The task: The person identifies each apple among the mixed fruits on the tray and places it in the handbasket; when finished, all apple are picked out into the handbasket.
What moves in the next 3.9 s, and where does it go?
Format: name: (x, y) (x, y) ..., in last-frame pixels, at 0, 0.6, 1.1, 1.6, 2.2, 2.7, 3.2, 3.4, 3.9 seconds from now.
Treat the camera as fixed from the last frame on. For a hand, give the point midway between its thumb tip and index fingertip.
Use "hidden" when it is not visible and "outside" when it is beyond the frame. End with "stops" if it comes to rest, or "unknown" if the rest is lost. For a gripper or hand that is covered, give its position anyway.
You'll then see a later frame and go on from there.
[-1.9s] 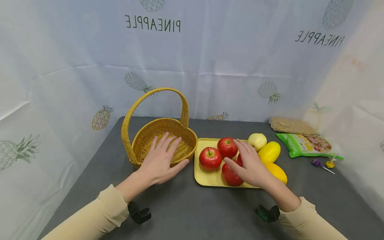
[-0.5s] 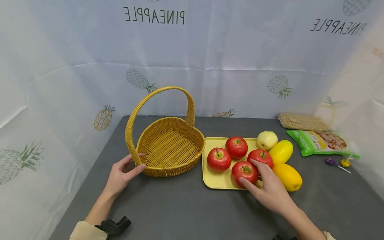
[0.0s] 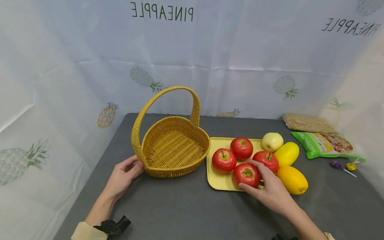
red apple: (246, 176) (246, 175) (235, 158) (211, 141) (197, 133) (193, 134) (181, 131) stops
right hand: (245, 175) (245, 174) (238, 152) (212, 136) (197, 128) (194, 129) (182, 126) (180, 127) (178, 126)

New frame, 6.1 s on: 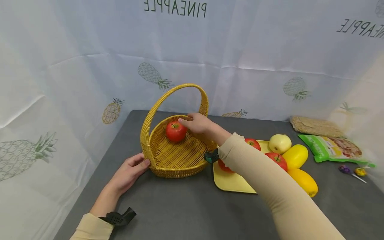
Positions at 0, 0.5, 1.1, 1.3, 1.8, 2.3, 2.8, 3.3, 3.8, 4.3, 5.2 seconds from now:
red apple: (224, 166) (224, 166) (224, 166) (224, 166) (224, 166) (224, 166) (224, 166) (234, 166) (234, 169) (234, 173) (238, 167)
right hand: (182, 118) (190, 120) (205, 124) (210, 126) (220, 132) (223, 140) (224, 149) (228, 161) (229, 162) (230, 167) (235, 160)

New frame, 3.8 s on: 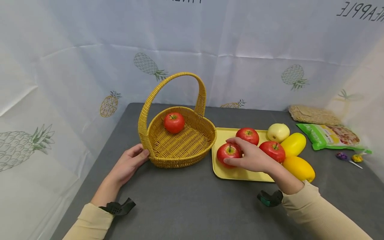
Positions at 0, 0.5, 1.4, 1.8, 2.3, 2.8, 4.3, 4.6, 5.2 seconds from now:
red apple: (229, 155) (229, 159) (232, 152) (231, 143) (224, 134) (214, 128) (195, 129) (192, 129) (185, 131)
right hand: (227, 152) (228, 157) (233, 150) (234, 140) (227, 131) (218, 126) (199, 128) (195, 129) (188, 130)

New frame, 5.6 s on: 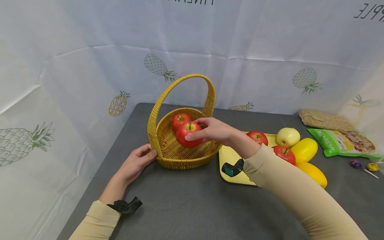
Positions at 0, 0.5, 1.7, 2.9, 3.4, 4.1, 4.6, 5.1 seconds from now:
red apple: (189, 135) (188, 132) (178, 133) (171, 142) stops
right hand: (189, 131) (187, 130) (177, 129) (168, 137) (170, 137) (171, 136) (177, 135) (186, 140)

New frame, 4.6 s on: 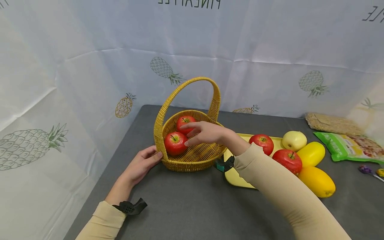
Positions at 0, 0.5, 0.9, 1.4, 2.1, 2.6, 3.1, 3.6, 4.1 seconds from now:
right hand: (182, 137) (192, 142) (209, 139) (230, 148) (249, 155) (264, 159) (276, 153) (283, 152) (283, 152)

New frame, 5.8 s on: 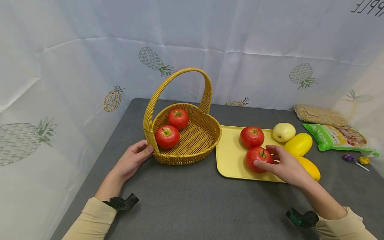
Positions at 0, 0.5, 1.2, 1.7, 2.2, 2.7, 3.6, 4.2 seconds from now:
red apple: (259, 159) (257, 161) (255, 162) (254, 163) (250, 163) (244, 156) (235, 140) (225, 136)
right hand: (262, 156) (259, 159) (254, 159) (252, 159) (247, 158) (244, 151) (234, 135) (225, 131)

